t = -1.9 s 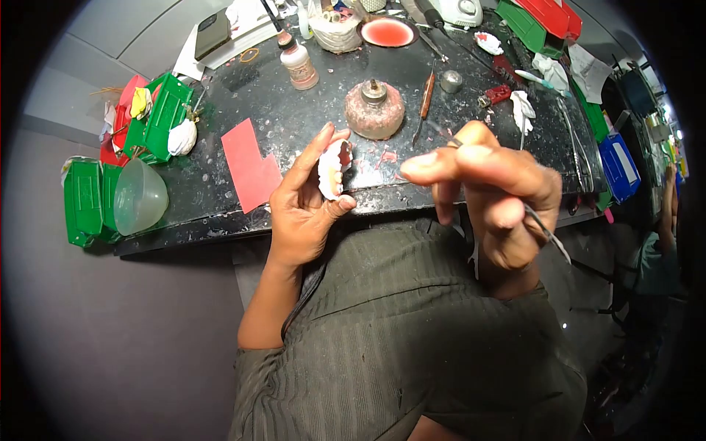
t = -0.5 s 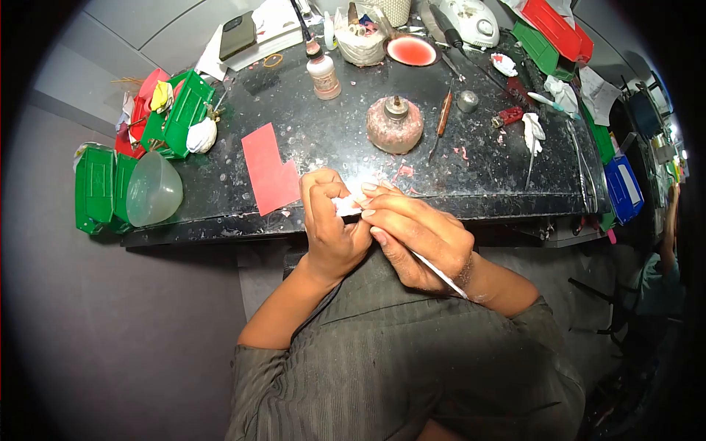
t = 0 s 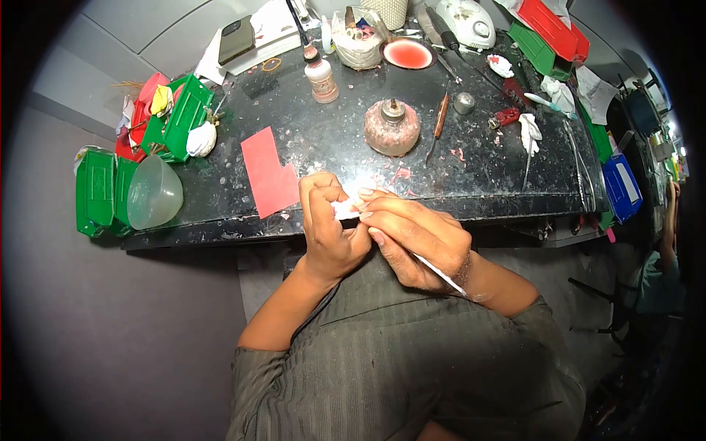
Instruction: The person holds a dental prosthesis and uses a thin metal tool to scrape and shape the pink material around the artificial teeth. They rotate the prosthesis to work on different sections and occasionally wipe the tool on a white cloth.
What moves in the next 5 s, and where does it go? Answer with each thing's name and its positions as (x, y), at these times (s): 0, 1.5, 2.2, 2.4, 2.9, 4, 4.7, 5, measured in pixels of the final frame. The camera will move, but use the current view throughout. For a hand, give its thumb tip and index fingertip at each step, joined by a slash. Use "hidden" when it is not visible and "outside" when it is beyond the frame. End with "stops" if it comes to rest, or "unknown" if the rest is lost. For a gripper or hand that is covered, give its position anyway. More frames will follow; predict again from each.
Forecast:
white dental cast with pink wax and teeth: (346, 208) (340, 220) (339, 222) (337, 222) (339, 222) (340, 222) (346, 210) (345, 211)
flat metal wax knife: (425, 261) (426, 230) (422, 219) (422, 224) (422, 218) (410, 235) (422, 258) (420, 259)
left hand: (370, 205)/(347, 196) (363, 244)/(352, 210) (360, 249)/(350, 210) (360, 248)/(350, 210) (361, 251)/(352, 211) (361, 249)/(353, 212) (373, 214)/(339, 199) (371, 215)/(337, 201)
right hand: (378, 235)/(372, 214) (374, 225)/(368, 211) (372, 226)/(364, 217) (370, 224)/(362, 216) (373, 227)/(366, 221) (368, 220)/(355, 199) (373, 230)/(377, 214) (372, 232)/(375, 214)

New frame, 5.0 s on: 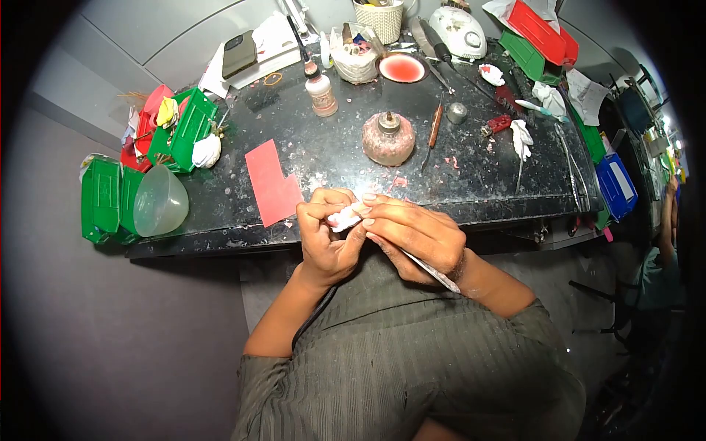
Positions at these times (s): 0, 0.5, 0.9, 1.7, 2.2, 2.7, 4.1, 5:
white dental cast with pink wax and teeth: (345, 218) (355, 222) (348, 223) (348, 221) (350, 222) (347, 201) (343, 223) (341, 223)
flat metal wax knife: (417, 260) (434, 239) (422, 267) (427, 266) (423, 263) (436, 234) (424, 236) (423, 265)
left hand: (371, 222)/(338, 208) (377, 231)/(342, 214) (373, 230)/(339, 214) (371, 231)/(340, 213) (369, 233)/(340, 214) (356, 215)/(340, 167) (334, 252)/(347, 184) (369, 226)/(334, 211)
right hand: (371, 236)/(374, 219) (389, 220)/(393, 204) (371, 246)/(372, 228) (377, 244)/(376, 225) (384, 237)/(380, 220) (387, 229)/(386, 218) (375, 239)/(371, 229) (374, 247)/(370, 230)

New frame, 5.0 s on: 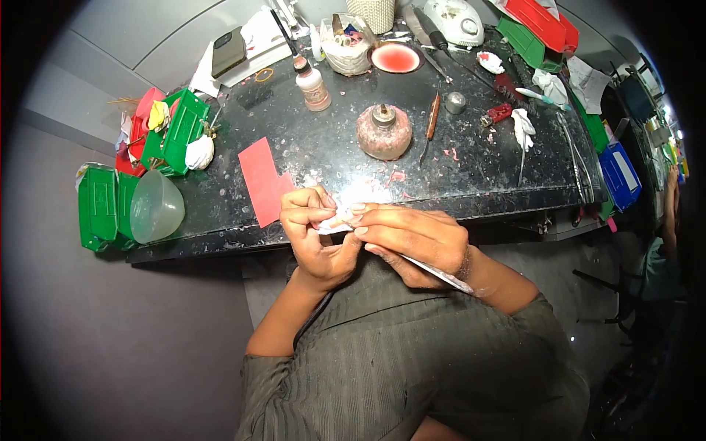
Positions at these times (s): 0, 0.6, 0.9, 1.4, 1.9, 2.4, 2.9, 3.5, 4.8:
white dental cast with pink wax and teeth: (336, 223) (335, 223) (337, 225) (337, 233) (336, 241) (335, 242) (339, 224) (341, 230) (301, 225)
flat metal wax knife: (421, 266) (423, 264) (425, 261) (423, 254) (420, 253) (420, 255) (477, 172) (424, 264) (485, 123)
left hand: (366, 224)/(328, 211) (364, 228)/(328, 212) (369, 236)/(329, 213) (367, 249)/(332, 213) (343, 269)/(337, 187) (342, 271)/(336, 188) (370, 233)/(336, 203) (358, 221)/(329, 224) (248, 186)/(303, 201)
right hand: (370, 247)/(366, 231) (371, 247)/(366, 231) (374, 247)/(368, 230) (373, 251)/(369, 237) (370, 257)/(365, 247) (371, 262)/(362, 252) (427, 191)/(428, 187) (373, 246)/(366, 231) (459, 160)/(471, 176)

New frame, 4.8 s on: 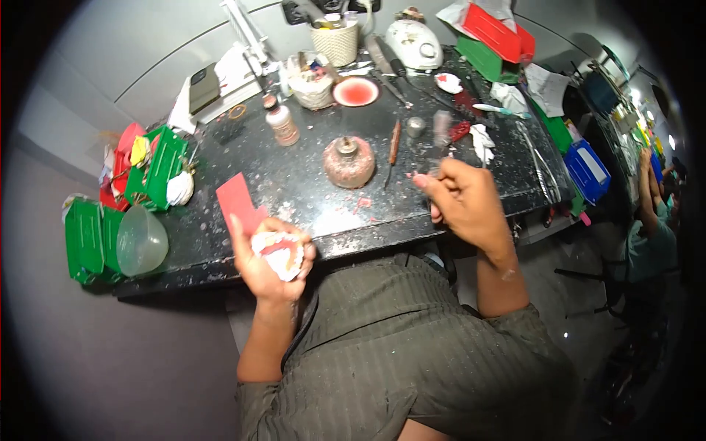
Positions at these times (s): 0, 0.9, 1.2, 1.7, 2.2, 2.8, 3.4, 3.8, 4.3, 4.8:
white dental cast with pink wax and teeth: (278, 254) (313, 244) (315, 246) (304, 252) (304, 250) (306, 227) (326, 244) (336, 270) stops
flat metal wax knife: (440, 143) (379, 263) (412, 219) (407, 187) stops
thin metal carving tool: (475, 177) (475, 177) (475, 177) (482, 173) (487, 170) (526, 147) (392, 255) (390, 230) (392, 236) (395, 230)
left hand: (227, 219)/(278, 232) (268, 237)/(316, 216) (263, 228)/(317, 220) (289, 237)/(309, 228) (291, 239)/(305, 225) (302, 225)/(312, 202) (295, 240)/(328, 220) (308, 235)/(354, 241) (315, 237)/(360, 242) (315, 238)/(357, 246)
right hand: (419, 181)/(433, 194) (347, 255)/(339, 242) (377, 224)/(376, 224) (464, 179)/(482, 186) (500, 184)/(505, 184) (543, 148)/(539, 145) (354, 253)/(350, 239) (357, 251)/(356, 241) (357, 256)/(356, 247) (358, 256)/(355, 248)

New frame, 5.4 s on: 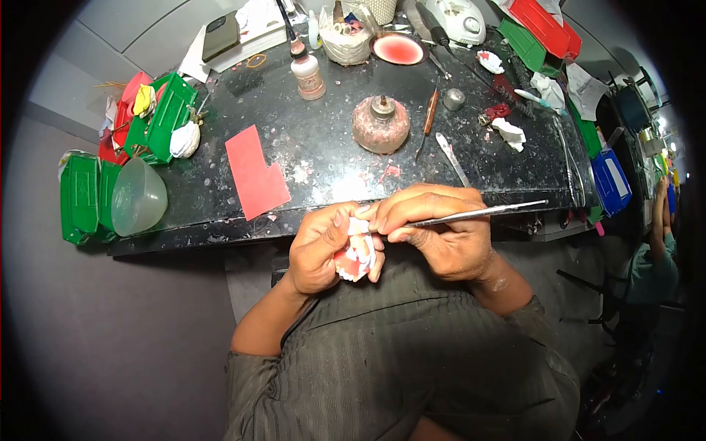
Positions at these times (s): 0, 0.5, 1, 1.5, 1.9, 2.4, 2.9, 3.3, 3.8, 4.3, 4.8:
white dental cast with pink wax and teeth: (355, 251) (353, 247) (357, 198) stops
thin metal carving tool: (459, 216) (456, 215) (480, 215) (462, 221) (464, 217) (461, 218) (460, 213) (460, 213) (461, 211) (461, 208) (462, 201)
left hand: (331, 210)/(381, 221) (325, 207)/(375, 215) (363, 229)/(347, 168) (367, 233)/(352, 176) (367, 233)/(353, 177) (366, 229)/(355, 177) (365, 228)/(356, 176) (366, 224)/(359, 175) (364, 228)/(356, 175) stops
right hand: (387, 237)/(386, 227) (389, 233)/(386, 224) (411, 202)/(410, 189) (392, 215)/(390, 203) stops

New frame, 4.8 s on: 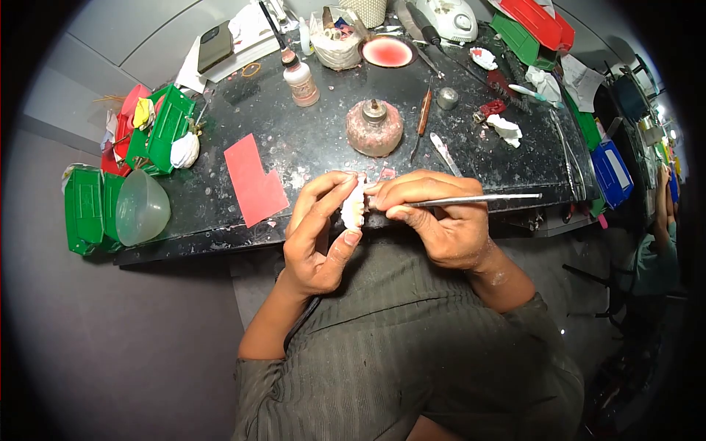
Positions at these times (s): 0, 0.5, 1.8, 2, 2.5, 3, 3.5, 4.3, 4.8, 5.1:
white dental cast with pink wax and teeth: (354, 205) (356, 211) (354, 209) (354, 207) (357, 209) (350, 213) (346, 235) (347, 244) stops
thin metal carving tool: (455, 201) (456, 212) (452, 221) (452, 210) (454, 209) (508, 150) (454, 217) (445, 225) (447, 219) (447, 217)
left hand: (355, 233)/(349, 179) (335, 225)/(355, 176) (353, 230)/(351, 175) (354, 231)/(350, 176) (356, 232)/(351, 179) (320, 224)/(345, 176) (307, 208)/(359, 181) (323, 207)/(334, 205) (325, 215)/(335, 210) (328, 213)/(336, 209)
right hand: (386, 216)/(381, 206) (383, 210)/(381, 196) (382, 212)/(379, 202) (381, 209)/(381, 198) (382, 216)/(379, 209) (455, 153)/(444, 155) (390, 218)/(384, 205) (377, 228)/(370, 217) stops

